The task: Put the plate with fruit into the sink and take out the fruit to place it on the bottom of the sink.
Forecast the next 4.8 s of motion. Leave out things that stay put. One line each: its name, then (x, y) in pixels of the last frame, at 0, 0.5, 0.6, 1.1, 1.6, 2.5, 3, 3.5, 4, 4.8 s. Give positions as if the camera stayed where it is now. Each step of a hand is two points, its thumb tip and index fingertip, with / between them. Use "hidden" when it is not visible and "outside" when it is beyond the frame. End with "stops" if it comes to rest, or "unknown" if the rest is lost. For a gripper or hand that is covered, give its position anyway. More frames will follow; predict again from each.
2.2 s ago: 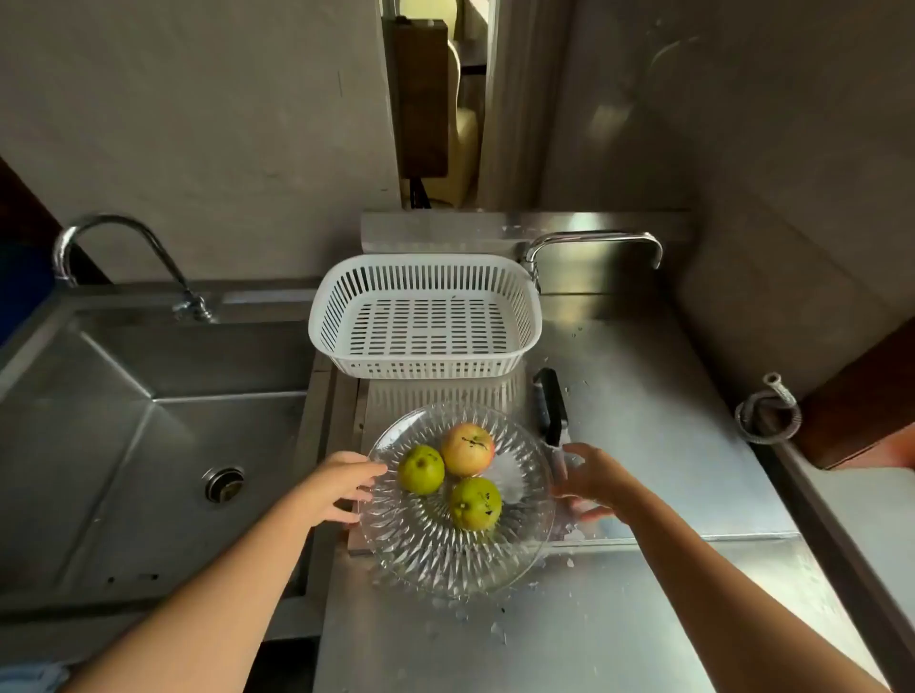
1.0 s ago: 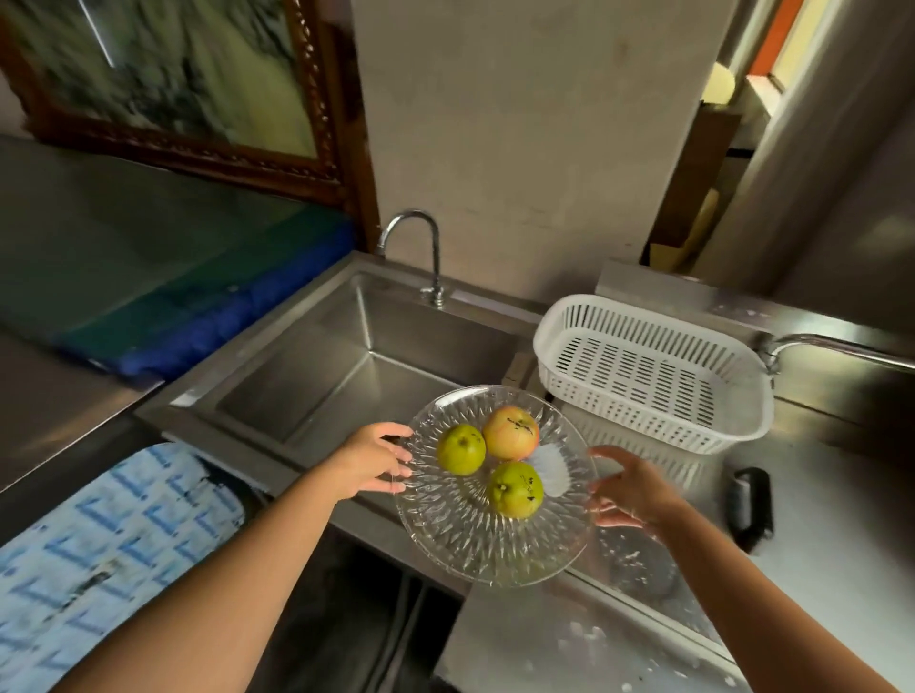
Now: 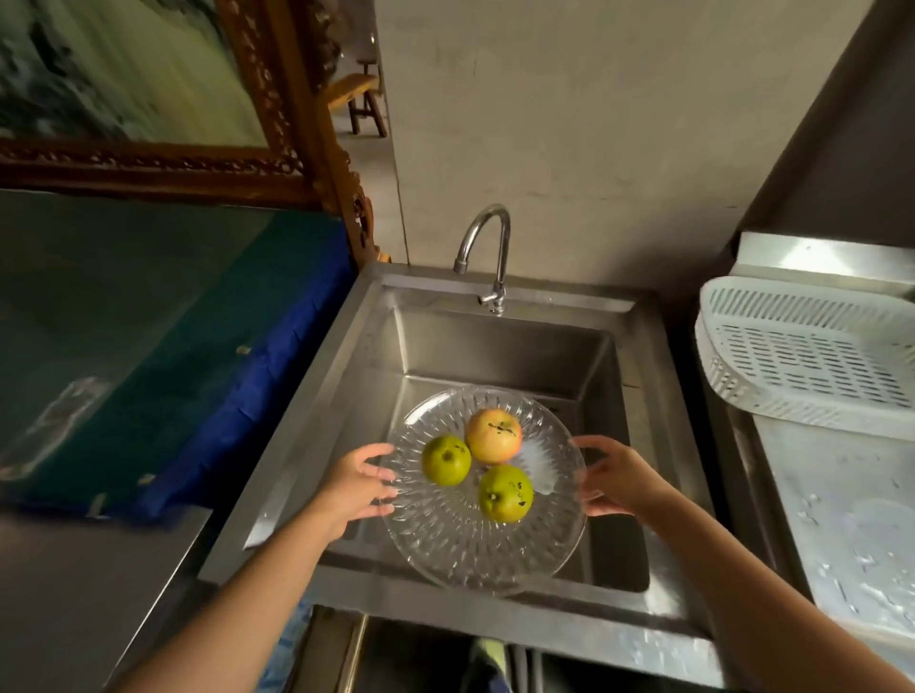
clear glass plate: (485, 489) (469, 467) (468, 473) (468, 488) stops
small green fruit: (446, 460) (446, 460) (446, 460) (446, 460) (446, 460) (413, 409) (418, 397) (422, 388) stops
larger green pear: (505, 493) (505, 493) (505, 493) (505, 493) (505, 493) (505, 493) (505, 493) (505, 493) (479, 553) (442, 426)
yellow-red apple: (493, 436) (493, 436) (493, 436) (493, 436) (493, 436) (461, 406) (451, 391) stops
left hand: (388, 492)/(395, 449) (402, 462)/(407, 437) (404, 468)/(411, 446) (413, 481)/(419, 460) (436, 475)/(433, 435) (431, 398)/(422, 387) (428, 398)/(411, 378) (464, 475)/(463, 438) (474, 501)/(476, 470) (436, 422)/(435, 402)
right hand: (583, 492)/(565, 451) (534, 466)/(528, 440) (524, 475)/(521, 449) (520, 493)/(513, 469) (495, 469)/(508, 442) (449, 398)/(459, 380) (441, 395)/(459, 375) (486, 472)/(482, 441) (481, 499)/(475, 473) (446, 423)/(447, 406)

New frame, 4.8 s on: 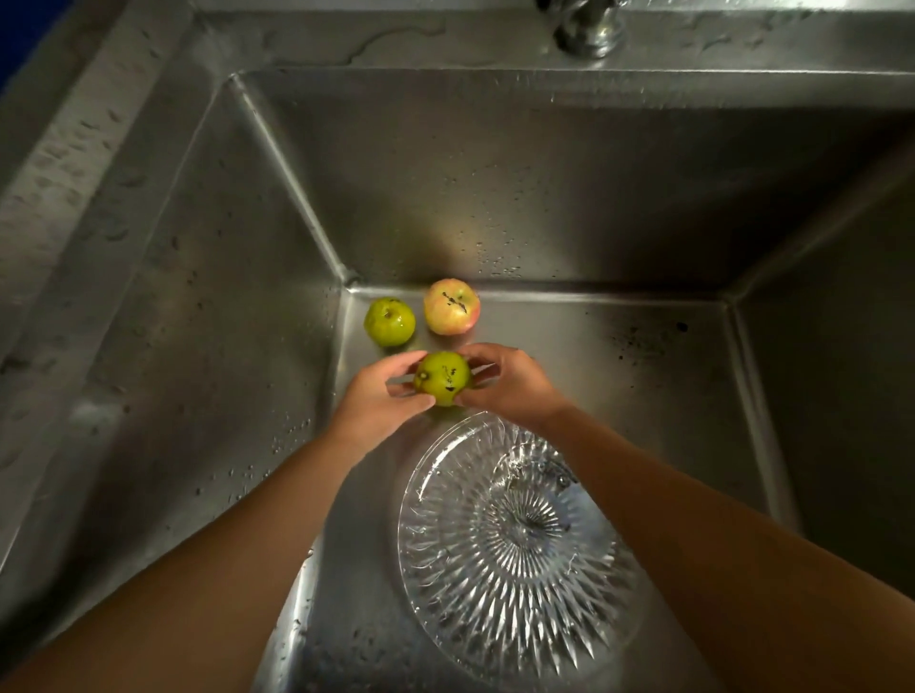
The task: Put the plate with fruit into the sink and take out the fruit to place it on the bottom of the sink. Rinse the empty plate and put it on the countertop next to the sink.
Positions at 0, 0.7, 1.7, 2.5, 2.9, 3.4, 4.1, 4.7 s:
clear glass plate: (522, 532) (522, 532) (529, 461) (482, 282) (495, 340) (389, 327) (590, 283) (488, 300)
left hand: (432, 402)/(424, 352) (424, 397)/(406, 349) (398, 459)/(403, 399) (243, 318)/(248, 212) (286, 366)/(279, 278) (119, 73)/(194, 31) (327, 377)/(376, 337) (256, 377)/(262, 267)
right hand: (455, 401)/(452, 358) (473, 386)/(474, 341) (687, 454)/(652, 378) outside outside (523, 414)/(515, 396) outside/(893, 75) outside

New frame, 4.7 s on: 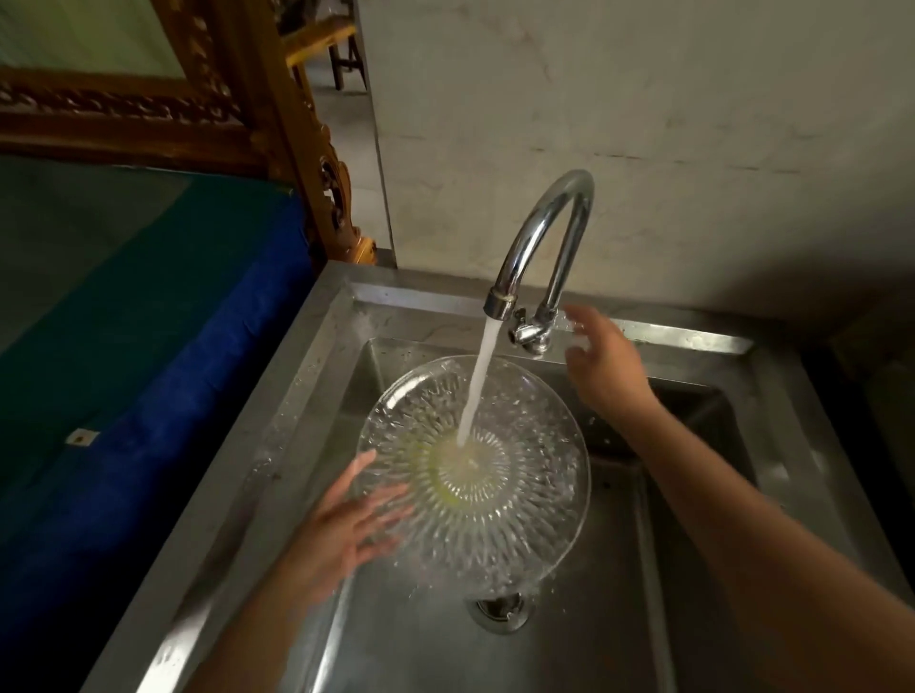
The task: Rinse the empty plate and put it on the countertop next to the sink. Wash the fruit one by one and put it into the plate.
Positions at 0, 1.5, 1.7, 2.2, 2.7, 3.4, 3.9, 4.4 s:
clear glass plate: (473, 473) (498, 475) (514, 477) (538, 507) outside outside outside outside
left hand: (388, 501)/(387, 453) (386, 514)/(389, 483) (387, 509)/(396, 474) (408, 521)/(421, 466) (730, 562)/(760, 453) outside outside outside
right hand: (565, 348)/(554, 305) (597, 521)/(584, 488) (615, 520)/(606, 491) (682, 555)/(691, 537) outside unknown

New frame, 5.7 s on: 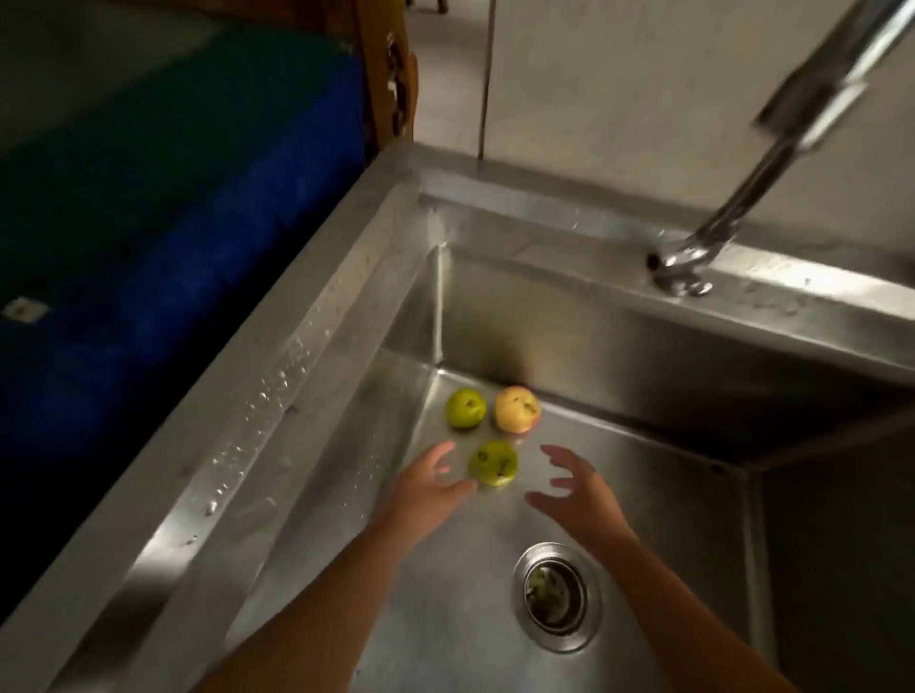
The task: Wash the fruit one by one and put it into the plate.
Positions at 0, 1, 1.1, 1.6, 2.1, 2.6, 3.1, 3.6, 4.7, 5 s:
larger green pear: (493, 462) (556, 472) (559, 463) (558, 468) (602, 395) (608, 389) (632, 346) (613, 380) hidden hidden
chrome faucet handle: (675, 261) (675, 261) (675, 261) (677, 262) (708, 247) (708, 247) (708, 247) (680, 253) (675, 264) (675, 264)
left hand: (473, 483)/(454, 440) (525, 468)/(537, 456) (530, 462)/(542, 452) (537, 459)/(545, 455) (580, 388)/(589, 356) (575, 357)/(594, 348) (642, 336)/(618, 306) (601, 365)/(589, 344) unknown
right hand: (524, 501)/(540, 451) (650, 436)/(649, 394) (687, 378)/(674, 352) (710, 262)/(679, 264) (578, 439)/(588, 362) (608, 422)/(597, 345) (653, 327)/(607, 335) (692, 262)/(689, 199) unknown

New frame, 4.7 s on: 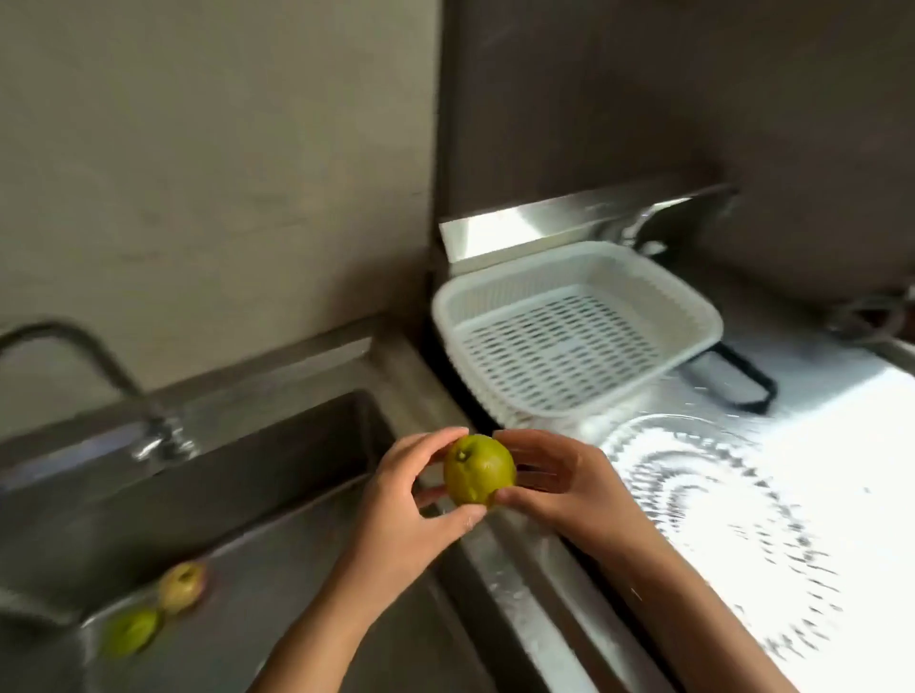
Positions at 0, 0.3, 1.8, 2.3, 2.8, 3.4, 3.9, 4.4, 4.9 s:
larger green pear: (479, 469) (716, 481) hidden hidden hidden hidden hidden hidden hidden
yellow-red apple: (182, 586) (182, 586) (182, 586) (189, 573) (199, 573) (132, 583) (112, 563) (104, 579) (86, 561)
left hand: (498, 512)/(493, 434) (731, 516)/(745, 448) (228, 592)/(223, 561) (182, 616)/(176, 613) (195, 586)/(197, 575) (112, 599)/(117, 569) (86, 572)/(107, 535) (67, 566)/(104, 541) (48, 559)/(79, 531)
right hand: (511, 502)/(511, 445) (750, 520)/(767, 465) (297, 565)/(273, 528) (187, 595)/(183, 541) (199, 603)/(197, 551) (180, 458)/(166, 470) (106, 513)/(103, 516) (111, 572)/(112, 533) (99, 536)/(85, 544)

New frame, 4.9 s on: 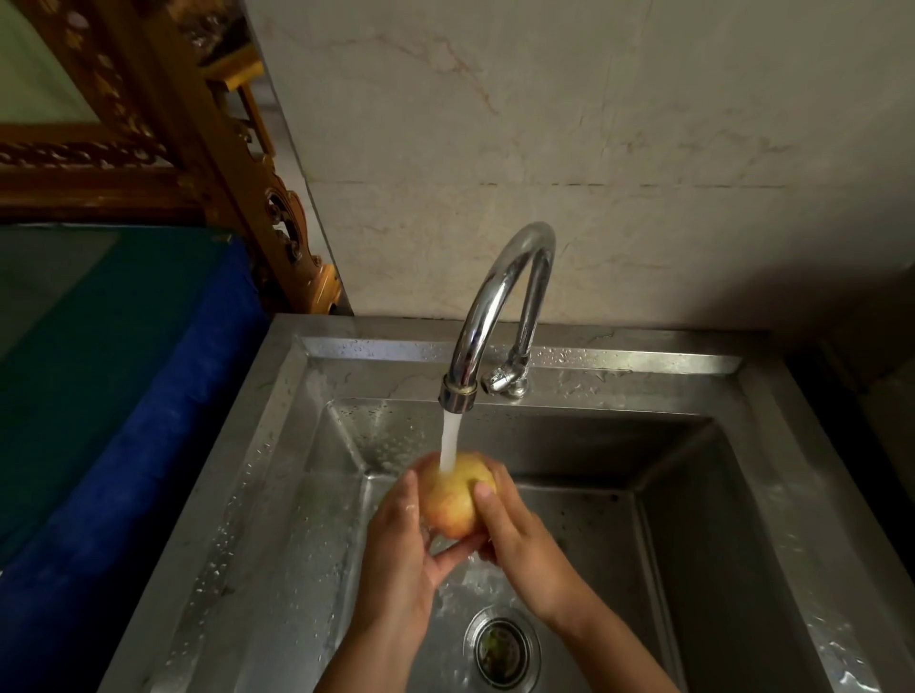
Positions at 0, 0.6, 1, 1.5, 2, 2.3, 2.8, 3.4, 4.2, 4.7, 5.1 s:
yellow-red apple: (455, 494) (457, 481) (432, 486) (501, 533) outside hidden hidden hidden hidden hidden hidden
left hand: (418, 466)/(445, 453) (437, 491)/(447, 454) (414, 496)/(433, 476) (511, 567)/(486, 469) outside outside outside outside (524, 682)/(515, 613) (391, 524)/(371, 505) (397, 513)/(384, 497)
right hand: (475, 478)/(448, 470) (481, 430)/(466, 472) (513, 410)/(495, 366) (524, 508)/(502, 508) outside outside outside unknown

